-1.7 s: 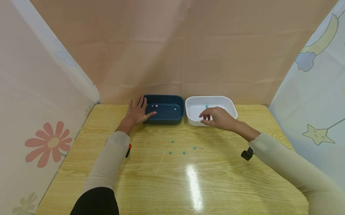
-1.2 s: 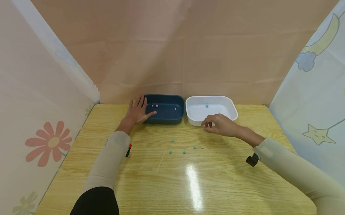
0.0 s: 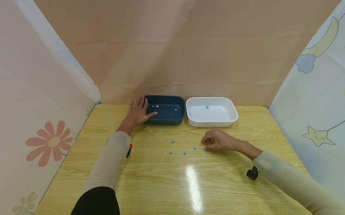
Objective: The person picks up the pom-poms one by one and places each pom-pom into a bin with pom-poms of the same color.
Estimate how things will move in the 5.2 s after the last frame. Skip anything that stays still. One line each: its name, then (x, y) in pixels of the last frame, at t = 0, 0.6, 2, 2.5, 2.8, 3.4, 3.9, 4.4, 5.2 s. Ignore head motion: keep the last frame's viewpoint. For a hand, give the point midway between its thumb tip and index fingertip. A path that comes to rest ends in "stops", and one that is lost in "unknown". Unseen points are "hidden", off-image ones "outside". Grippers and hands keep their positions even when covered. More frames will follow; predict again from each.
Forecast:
small pink pom-pom: (203, 148) (203, 148) (202, 147) (201, 143) (200, 140) (196, 133) (192, 125) (187, 117) (182, 108)
right hand: (206, 148) (205, 150) (205, 150) (205, 146) (203, 142) (199, 134) (194, 127) (189, 119) (183, 109)

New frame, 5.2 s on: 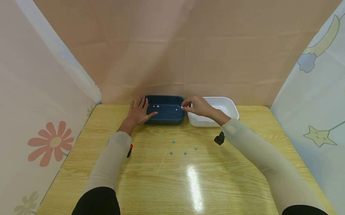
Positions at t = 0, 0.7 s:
small pink pom-pom: (182, 107) (181, 100)
right hand: (184, 109) (183, 101)

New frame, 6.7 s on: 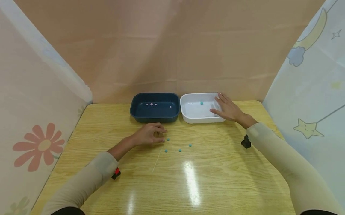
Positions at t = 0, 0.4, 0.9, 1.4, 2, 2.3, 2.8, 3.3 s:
small blue pom-pom: (168, 139) (168, 139) (168, 140) (168, 140) (170, 137) (173, 134) (177, 128) (180, 119)
left hand: (168, 138) (169, 142) (170, 142) (171, 143) (173, 138) (175, 136) (179, 130) (183, 120)

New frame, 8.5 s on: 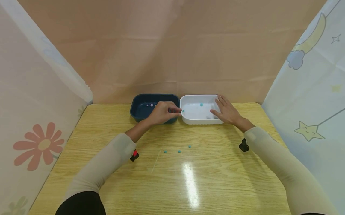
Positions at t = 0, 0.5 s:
left hand: (183, 114) (179, 123)

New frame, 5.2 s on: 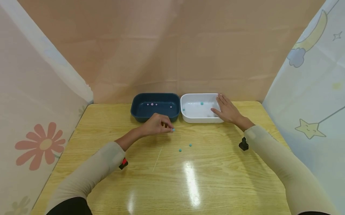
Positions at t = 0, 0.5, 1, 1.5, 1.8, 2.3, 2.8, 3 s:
small blue pom-pom: (174, 130) (176, 122) (179, 114) (180, 107) (182, 105) (185, 103) (186, 99) (186, 98)
left hand: (176, 132) (178, 124) (181, 114) (182, 108) (185, 105) (188, 103) (189, 99) (189, 97)

